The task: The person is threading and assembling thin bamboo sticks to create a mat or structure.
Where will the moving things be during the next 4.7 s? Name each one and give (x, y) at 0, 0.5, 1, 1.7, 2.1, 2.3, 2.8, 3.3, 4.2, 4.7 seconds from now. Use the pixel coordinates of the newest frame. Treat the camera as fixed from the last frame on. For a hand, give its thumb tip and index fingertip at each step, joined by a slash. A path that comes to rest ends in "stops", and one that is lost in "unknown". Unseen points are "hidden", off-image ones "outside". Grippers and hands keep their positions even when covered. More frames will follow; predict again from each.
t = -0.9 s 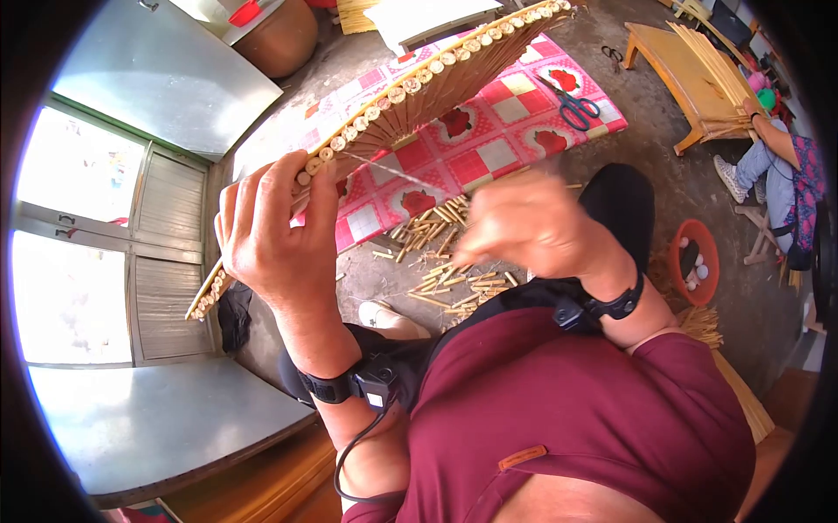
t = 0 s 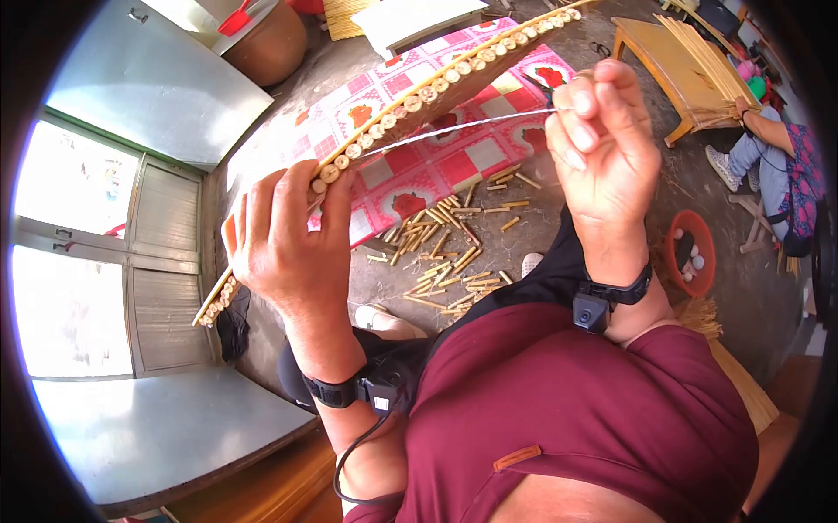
bamboo stick mat: (386, 127) (394, 116) (391, 124) (392, 128) (396, 132) (392, 134) (398, 141) (391, 141) (399, 142) (402, 141)
needle with white thread: (465, 127) (396, 156) (375, 179) (379, 185) (381, 185) (378, 186) (389, 198) (380, 196) (383, 198) (389, 197)
left hand: (343, 174)/(313, 166) (341, 164)/(323, 162) (337, 172)/(325, 167) (340, 177)/(327, 174) (345, 182)/(329, 174) (343, 184)/(328, 176) (355, 191)/(334, 175) (353, 189)/(329, 179) (358, 198)/(340, 182) (360, 197)/(352, 185)
right hand: (625, 96)/(610, 65) (442, 180)/(441, 171) (414, 209)/(391, 181) (416, 212)/(390, 185) (413, 210)/(390, 181) (415, 217)/(391, 188) (416, 215)/(388, 182) (423, 223)/(382, 186) (422, 220)/(385, 188) (416, 216)/(392, 189)

